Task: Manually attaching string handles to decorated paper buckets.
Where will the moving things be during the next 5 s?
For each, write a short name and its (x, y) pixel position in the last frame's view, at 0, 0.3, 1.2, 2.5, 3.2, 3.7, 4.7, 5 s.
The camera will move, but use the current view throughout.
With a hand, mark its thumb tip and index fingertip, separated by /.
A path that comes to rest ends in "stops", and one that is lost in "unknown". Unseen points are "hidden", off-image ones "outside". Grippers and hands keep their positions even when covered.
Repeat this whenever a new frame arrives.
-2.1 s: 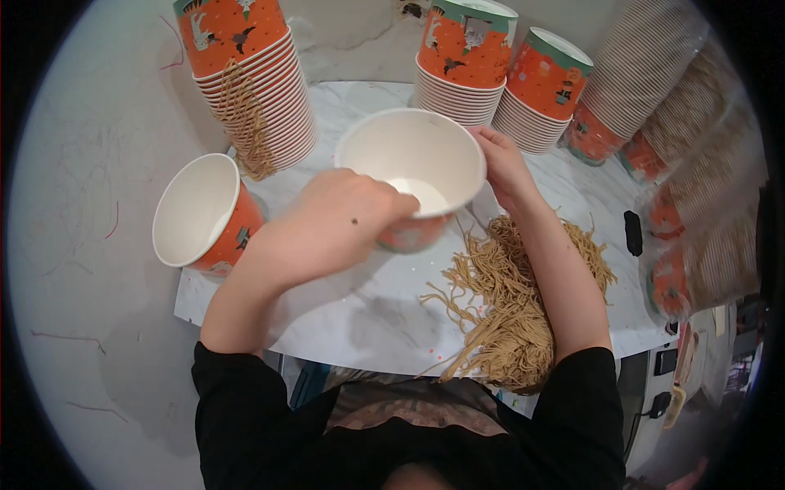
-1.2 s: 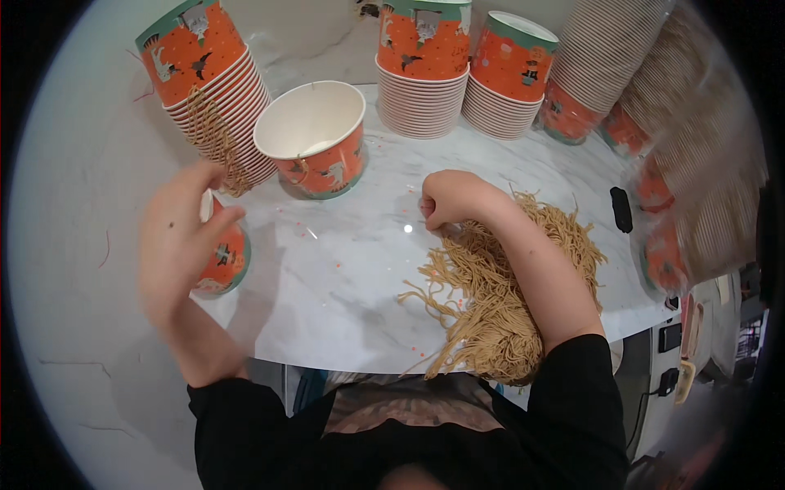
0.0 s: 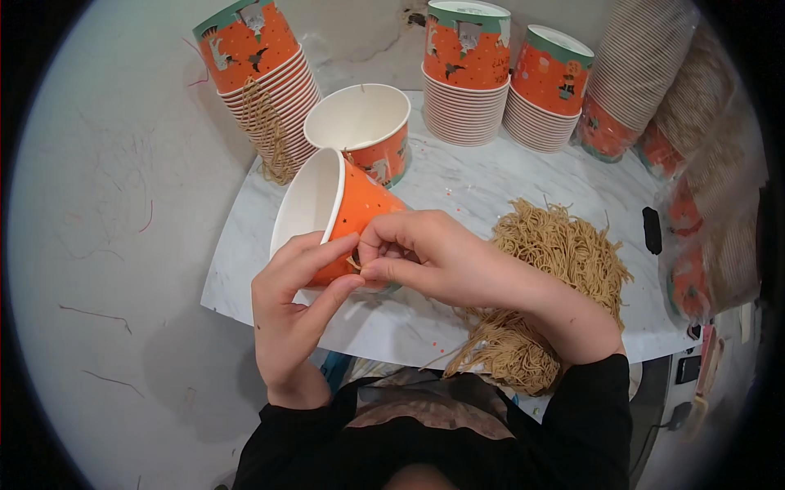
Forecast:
orange decorated paper bucket: (340, 217) (342, 213) (378, 266) (376, 214) (351, 224) (355, 206) stops
tan string piece: (356, 265) (355, 271) (356, 265) hidden (377, 245) (380, 236) (375, 251) (379, 242)
left hand: (356, 278)/(352, 241) (345, 276)/(345, 261) (350, 268)/(348, 254) (321, 291)/(329, 182) (357, 273)/(310, 196) (371, 258)/(363, 225) (366, 249)/(368, 244) (372, 283)/(354, 214)
right hand: (370, 275)/(380, 272) (371, 275)/(374, 270) (387, 275)/(386, 265) (725, 261)/(756, 210) (396, 252)/(397, 235) (395, 244)/(402, 229) (385, 254)/(386, 245) (393, 244)/(393, 233)

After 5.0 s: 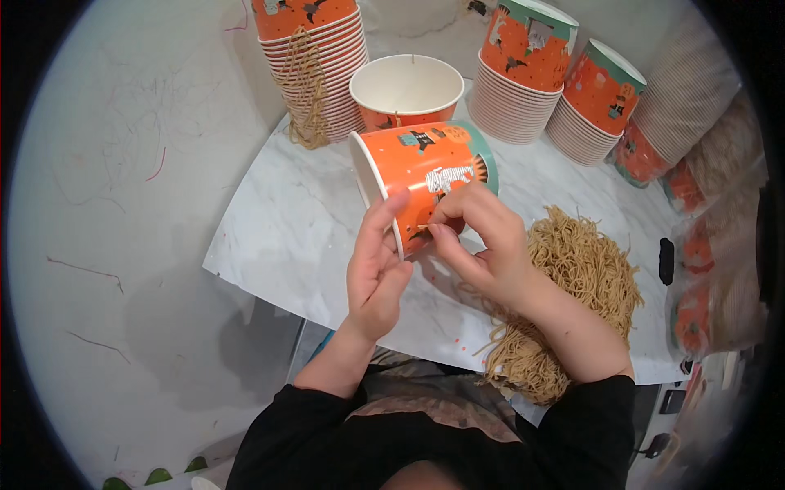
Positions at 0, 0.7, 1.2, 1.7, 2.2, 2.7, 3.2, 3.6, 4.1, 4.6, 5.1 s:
orange decorated paper bucket: (423, 181) (420, 184) (419, 186) (412, 186) (392, 189) (395, 190) (438, 206) (429, 322) (389, 316) (400, 313) (414, 316)
tan string piece: (424, 227) (426, 235) (429, 237) (426, 233) (390, 228) (426, 258) (453, 244) (481, 230) (459, 219) (488, 209) (475, 186)
left hand: (407, 269)/(400, 192) (413, 259)/(374, 178) (411, 251)/(417, 206) (412, 238)/(422, 221) (359, 228)/(374, 221) (414, 265)/(413, 254) (416, 253)/(432, 244) (489, 226)/(496, 216) (442, 235)/(448, 235) (450, 214)/(452, 226) (455, 216)/(457, 228)
right hand: (439, 231)/(443, 220) (442, 238)/(445, 228) (440, 239)/(444, 228) (438, 235)/(442, 225) (431, 244)/(433, 228) (429, 258)/(421, 239) (449, 268)/(430, 257) (496, 206)/(489, 183) (478, 220)/(472, 209) (552, 204)/(551, 185) (518, 203)/(486, 177)

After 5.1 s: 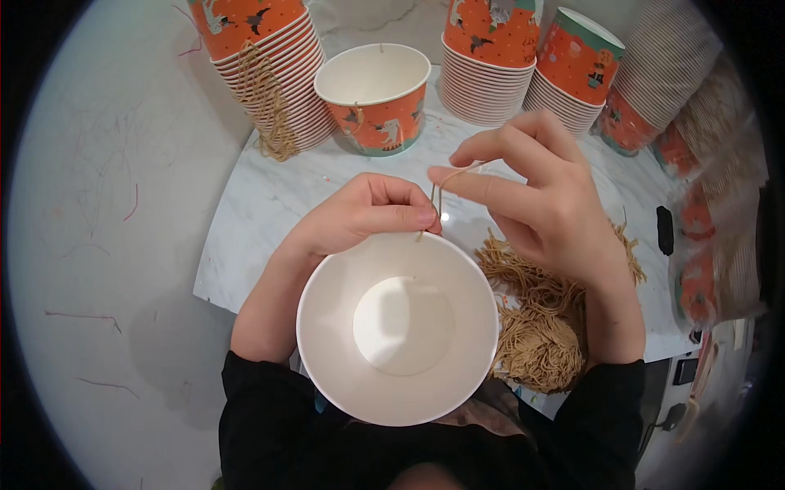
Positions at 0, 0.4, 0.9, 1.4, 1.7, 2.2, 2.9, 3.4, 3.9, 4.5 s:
orange decorated paper bucket: (397, 327) (405, 321) (420, 325) (419, 326) (419, 326) (420, 334) (423, 322) stops
tan string piece: (446, 183) (439, 204) (434, 207) (432, 208) (428, 208) (425, 222) (437, 216) (439, 202) (443, 206) (435, 201)
left hand: (429, 217)/(433, 228) (430, 210)/(443, 221) (436, 201)/(436, 166) (435, 199)/(433, 163) (431, 199)/(431, 183) (415, 204)/(415, 210) (432, 190)/(435, 195) (435, 194)/(438, 195) (428, 182)/(439, 184) (427, 188)/(429, 188)
right hand: (496, 196)/(454, 173) (468, 198)/(463, 188) (456, 205)/(447, 190) (461, 199)/(458, 188) (457, 196)/(458, 185) (441, 212)/(443, 208) (453, 212)/(455, 201) (456, 200)/(454, 191) (461, 205)/(467, 194) (445, 220)/(456, 214)

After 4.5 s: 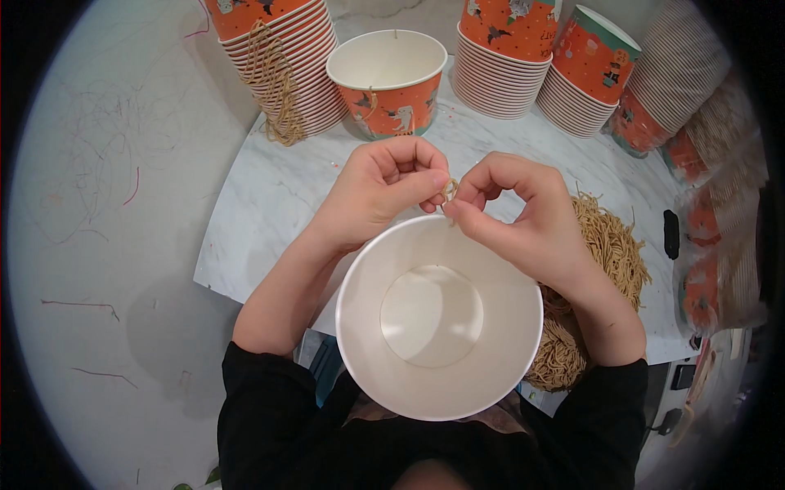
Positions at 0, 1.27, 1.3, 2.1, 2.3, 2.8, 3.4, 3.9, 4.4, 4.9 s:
tan string piece: (450, 191) (443, 193) (441, 192) (453, 200) (463, 213) (453, 195) (472, 204) (453, 182) (450, 184) (462, 190)
left hand: (442, 177)/(444, 178) (420, 161)/(421, 161) (418, 159)/(419, 158) (428, 208)/(443, 194) (437, 222)/(446, 207) (433, 206)/(433, 200) (446, 179)/(456, 168) (429, 156)/(431, 136) (441, 177)/(438, 159) (438, 170)/(436, 162)
right hand: (461, 211)/(471, 205) (473, 233)/(479, 223) (474, 231)/(480, 222) (476, 215)/(479, 219) (474, 207)/(476, 214) (472, 216)/(477, 222) (456, 166)/(460, 183) (462, 176)/(452, 176) (463, 184)/(453, 191) (467, 177)/(469, 191)

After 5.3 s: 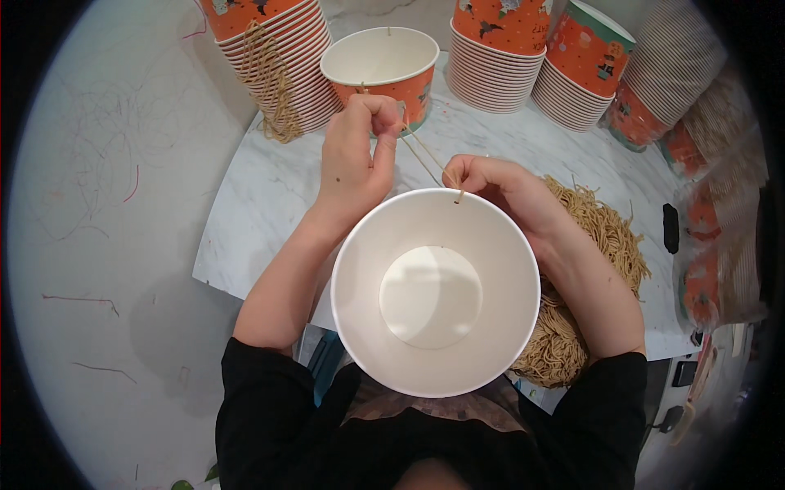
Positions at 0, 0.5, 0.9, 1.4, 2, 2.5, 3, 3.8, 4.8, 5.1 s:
orange decorated paper bucket: (435, 292) (430, 294) (423, 295) (421, 299) (421, 301) (408, 299) (412, 301) (423, 242) (416, 238) (421, 207)
tan string piece: (426, 157) (426, 163) (422, 164) (425, 164) (426, 166) (421, 166) (470, 137) (490, 170) (490, 180) (505, 162)
left hand: (396, 127)/(391, 119) (408, 138)/(401, 126) (404, 131)/(394, 120) (417, 143)/(410, 128) (417, 141)/(406, 123) (429, 145)/(417, 130) (415, 148)/(423, 148) (448, 214)/(471, 128) (397, 346)/(418, 303) (393, 286)/(420, 271)
right hand: (462, 185)/(462, 193) (451, 179)/(442, 190) (442, 182)/(434, 197) (435, 183)/(425, 199) (440, 188)/(433, 201) (453, 143)/(417, 186) (558, 100)/(540, 92) (493, 181)/(509, 185) (496, 187)/(490, 179) (514, 178)/(506, 151)

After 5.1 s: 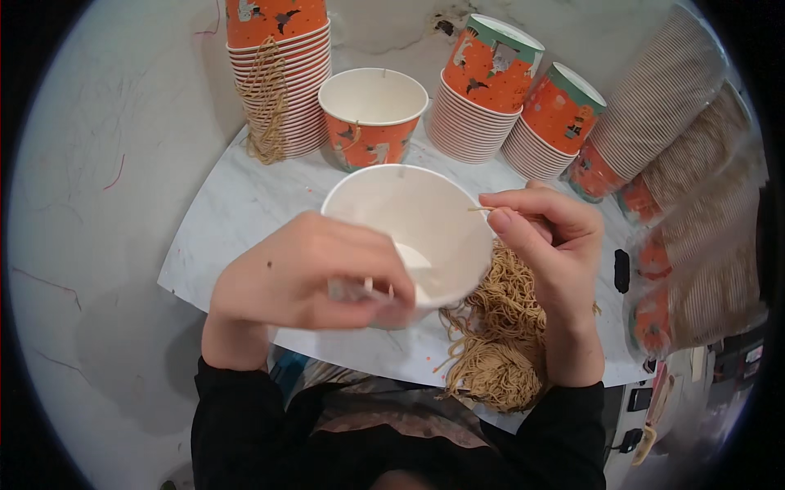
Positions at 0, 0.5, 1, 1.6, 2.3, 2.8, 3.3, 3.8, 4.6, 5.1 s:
orange decorated paper bucket: (407, 241) (418, 217) (416, 217) (415, 218) (424, 221) (424, 223) (409, 233) (403, 237) (436, 248) (462, 262)
tan string piece: (482, 209) (436, 240) (434, 240) (433, 243) (452, 218) (452, 226) (443, 238) (430, 241) (445, 242) (484, 233)
left hand: (373, 311)/(401, 298) (404, 230)/(422, 192) (408, 243)/(425, 189) (408, 235)/(426, 199) (412, 255)/(439, 200) (413, 257)/(439, 211) (424, 244)/(436, 224) (413, 251)/(414, 243) (432, 241)/(435, 227) (397, 250)/(383, 264)
right hand: (488, 223)/(484, 200) (451, 246)/(455, 232) (447, 248)/(453, 237) (446, 251)/(452, 240) (466, 230)/(472, 218) (462, 237)/(468, 223) (452, 246)/(457, 229) (449, 252)/(452, 234) (435, 275)/(452, 225) (495, 227)/(495, 209)

